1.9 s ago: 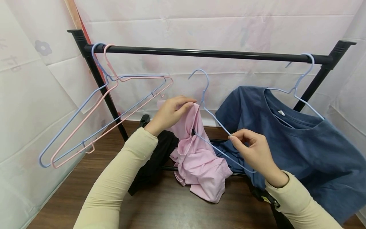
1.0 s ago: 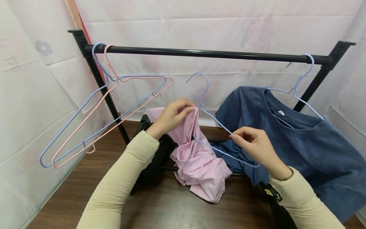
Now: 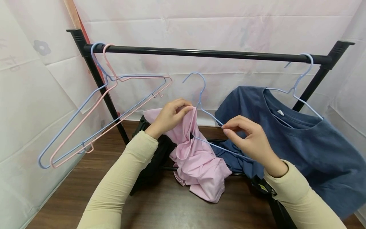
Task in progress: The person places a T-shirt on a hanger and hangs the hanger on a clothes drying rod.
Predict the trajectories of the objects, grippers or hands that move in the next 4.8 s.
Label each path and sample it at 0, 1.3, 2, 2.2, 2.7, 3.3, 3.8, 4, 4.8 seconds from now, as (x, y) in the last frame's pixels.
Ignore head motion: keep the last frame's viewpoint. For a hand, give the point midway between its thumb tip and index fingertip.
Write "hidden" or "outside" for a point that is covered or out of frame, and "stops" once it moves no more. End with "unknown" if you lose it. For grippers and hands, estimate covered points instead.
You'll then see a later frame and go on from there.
pink T-shirt: (195, 156) (186, 146) (185, 146) (186, 148) (190, 152) (193, 153) stops
blue wire hanger: (204, 111) (204, 112) (203, 113) (202, 111) (199, 111) (197, 109) (199, 109) (199, 110) (196, 108)
left hand: (188, 108) (187, 110) (186, 110) (185, 109) (182, 108) (180, 107) (182, 108) (182, 108) (179, 107)
right hand: (219, 132) (181, 162) (182, 163) (184, 161) (195, 155) (211, 155) (204, 162) (199, 162) (206, 159)

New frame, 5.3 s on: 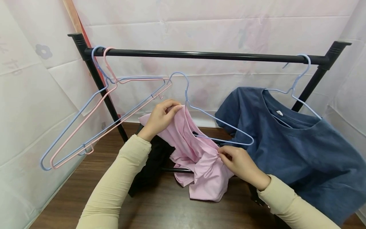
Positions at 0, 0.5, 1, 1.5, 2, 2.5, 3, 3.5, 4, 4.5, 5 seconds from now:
pink T-shirt: (196, 153) (197, 149) (200, 148) (201, 147) (202, 146) (204, 146) stops
blue wire hanger: (193, 108) (190, 108) (186, 109) (186, 109) (185, 108) (187, 107) (189, 106) stops
right hand: (214, 155) (225, 151) (237, 148) (242, 142) (241, 133) (235, 126) (226, 121) (220, 118) (227, 117) (221, 122) (218, 119)

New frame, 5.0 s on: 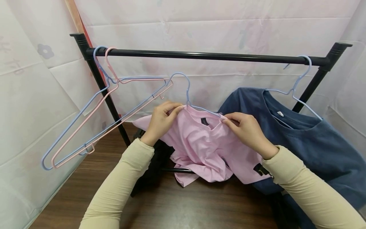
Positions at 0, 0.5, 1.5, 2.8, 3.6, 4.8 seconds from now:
pink T-shirt: (206, 146) (205, 145) (207, 144) (207, 146) (211, 145) (236, 135)
blue wire hanger: (192, 106) (194, 106) (208, 101) (206, 102) (209, 101) (249, 78)
left hand: (179, 107) (181, 107) (169, 107) (165, 110) (155, 114) (119, 131)
right hand: (219, 120) (219, 120) (234, 118) (241, 124) (248, 125) (290, 113)

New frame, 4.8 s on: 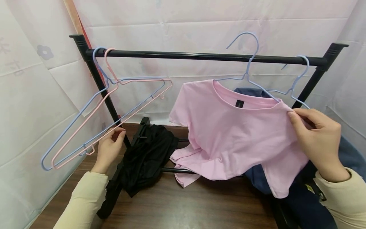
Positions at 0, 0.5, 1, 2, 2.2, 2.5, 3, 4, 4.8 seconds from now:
pink T-shirt: (234, 135) (251, 132) (260, 135) (260, 145) (260, 145) (259, 146) (259, 146) (262, 146) (262, 146)
blue wire hanger: (247, 78) (267, 74) (280, 76) (275, 94) stops
left hand: (118, 131) (112, 124) (114, 122) stops
right hand: (288, 113) (309, 111) (323, 113) (318, 129) (318, 130) (317, 130) (319, 125) (238, 132) (182, 129)

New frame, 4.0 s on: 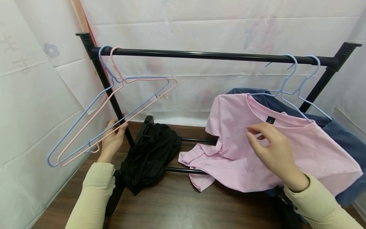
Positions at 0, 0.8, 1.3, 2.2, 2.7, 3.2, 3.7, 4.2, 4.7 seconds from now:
pink wire hanger: (117, 106) (117, 106) (117, 106) (117, 106) (117, 106) (117, 106) (116, 106) (113, 110) (115, 113)
right hand: (244, 133) (187, 129) (160, 123) (116, 111) (109, 106) (104, 100) (100, 100) (97, 102) (100, 103)

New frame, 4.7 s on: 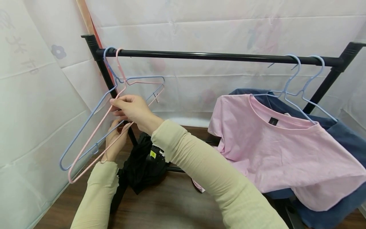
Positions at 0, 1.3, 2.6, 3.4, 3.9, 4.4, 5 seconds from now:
pink wire hanger: (118, 113) (131, 114) (156, 108) (176, 113) (189, 118) (196, 120) (198, 125)
right hand: (104, 103) (118, 118) (148, 110) (176, 122) (196, 128) (205, 128) (209, 132)

